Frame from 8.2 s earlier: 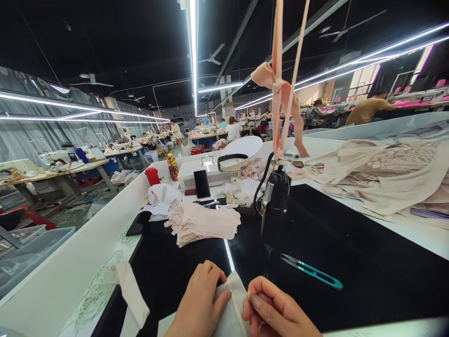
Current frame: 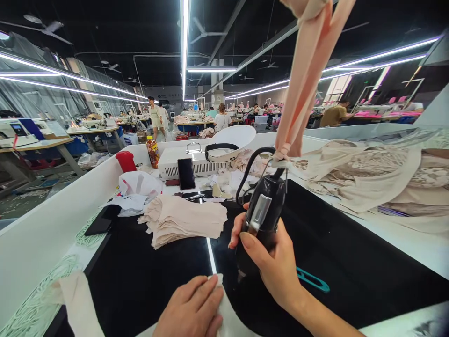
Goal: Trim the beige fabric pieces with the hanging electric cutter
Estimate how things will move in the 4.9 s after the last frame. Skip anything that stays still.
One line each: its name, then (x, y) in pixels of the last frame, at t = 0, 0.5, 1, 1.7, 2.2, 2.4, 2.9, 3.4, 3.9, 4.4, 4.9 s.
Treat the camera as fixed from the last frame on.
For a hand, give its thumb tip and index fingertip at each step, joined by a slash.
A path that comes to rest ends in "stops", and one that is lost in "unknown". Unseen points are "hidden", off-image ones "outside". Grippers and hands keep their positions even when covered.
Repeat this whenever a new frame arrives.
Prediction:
black electric cutter: (262, 217) (304, 251) (307, 250) (301, 244) (292, 239) (290, 236) (285, 235) (295, 243) (292, 246) (294, 248) (296, 249)
pale beige fabric piece: (228, 320) outside outside (191, 305) stops
left hand: (221, 313)/(221, 290) (203, 328)/(211, 302) outside/(214, 305) (231, 333)/(232, 306) outside/(242, 304) outside/(242, 304) outside/(243, 306) (248, 333)/(243, 306) (243, 333)/(240, 308) (227, 318)/(227, 295) (243, 335)/(240, 309)
right hand: (238, 228)/(245, 226) (279, 266)/(277, 254) (284, 268)/(281, 261) (277, 258)/(275, 249) (270, 249)/(269, 238) (268, 244)/(267, 231) (261, 243)/(263, 228) (271, 251)/(273, 231) (268, 255)/(268, 241) (267, 256)/(269, 241) (268, 259)/(270, 242)

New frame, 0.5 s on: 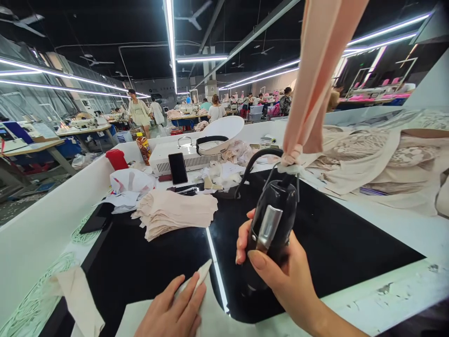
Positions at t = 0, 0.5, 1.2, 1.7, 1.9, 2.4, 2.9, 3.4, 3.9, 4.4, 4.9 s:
black electric cutter: (271, 229) (274, 229) (270, 224) (264, 220) (263, 218) (258, 217) (267, 224) (264, 227) (266, 229) (267, 228) (263, 222)
pale beige fabric piece: (209, 312) (210, 311) (182, 287) stops
left hand: (194, 306)/(202, 283) (202, 322)/(204, 286) (216, 306)/(219, 285) (235, 310)/(229, 283) (233, 308)/(229, 282) (234, 308)/(230, 283) (231, 305)/(229, 284) (227, 306)/(227, 285) (213, 294)/(215, 276) (227, 306)/(227, 286) (222, 304)/(225, 287)
right hand: (247, 244)/(250, 234) (251, 245)/(253, 240) (247, 238)/(249, 230) (244, 230)/(246, 222) (241, 226)/(245, 215) (236, 226)/(242, 213) (245, 232)/(249, 215) (243, 236)/(246, 224) (242, 237)/(246, 224) (243, 240)/(246, 225) (240, 231)/(247, 213)

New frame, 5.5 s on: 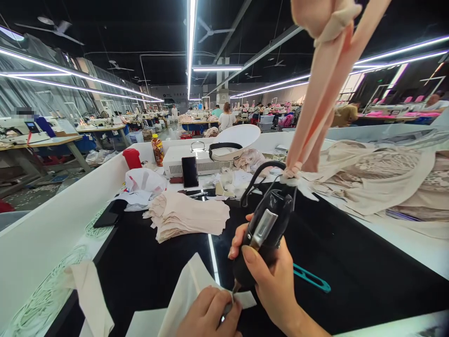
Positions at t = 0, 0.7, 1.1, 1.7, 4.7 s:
black electric cutter: (264, 234) (272, 232) (273, 244) (274, 244) (263, 209)
pale beige fabric piece: (192, 294) (192, 293) (192, 294) (192, 293) (214, 287)
left hand: (236, 322)/(238, 303) (239, 328)/(237, 302) (237, 328)/(232, 309) (238, 329)/(233, 310) (205, 295)/(213, 293)
right hand: (242, 239)/(247, 227) (250, 237)/(254, 228) (252, 253)/(255, 232) (248, 249)/(253, 236) (242, 217)/(251, 210)

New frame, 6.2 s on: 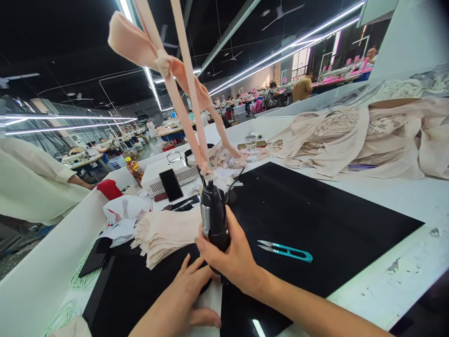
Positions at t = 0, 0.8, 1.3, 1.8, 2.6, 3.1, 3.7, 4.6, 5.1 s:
black electric cutter: (215, 223) (212, 234) (214, 244) (217, 238) (224, 232) (227, 240) (241, 240) (193, 224) (193, 226)
pale beige fabric piece: (209, 304) (200, 324) (200, 328) (200, 331) (204, 312) (209, 312) (216, 313) (214, 308) (215, 308)
left hand: (227, 329)/(225, 284) (219, 329)/(226, 269) unknown
right hand: (198, 240)/(206, 227) (195, 258)/(203, 244) (195, 271)/(205, 255) (198, 260)/(204, 242) (201, 250)/(211, 237) (202, 255)/(212, 244) (219, 247)/(227, 230) (173, 235)/(185, 223) (177, 235)/(184, 225)

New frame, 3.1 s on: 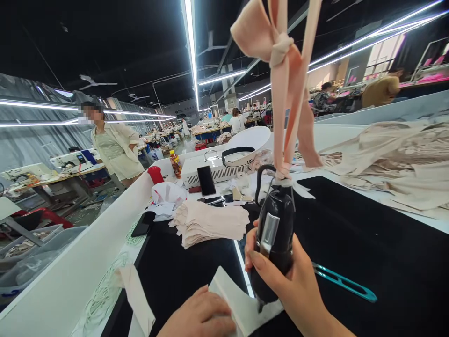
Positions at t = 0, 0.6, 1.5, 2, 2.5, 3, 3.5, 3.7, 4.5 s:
black electric cutter: (274, 239) (290, 243) (236, 216) (235, 218) (243, 223) (248, 222) (245, 227) (257, 225) (252, 231)
right hand: (247, 245)/(255, 239) (265, 243)/(271, 231) (217, 221)/(227, 214) (219, 222)/(225, 216) (222, 227)/(230, 220) (225, 227)/(234, 220) (227, 230)/(232, 220) (233, 229)/(242, 223) (231, 237)/(238, 225)

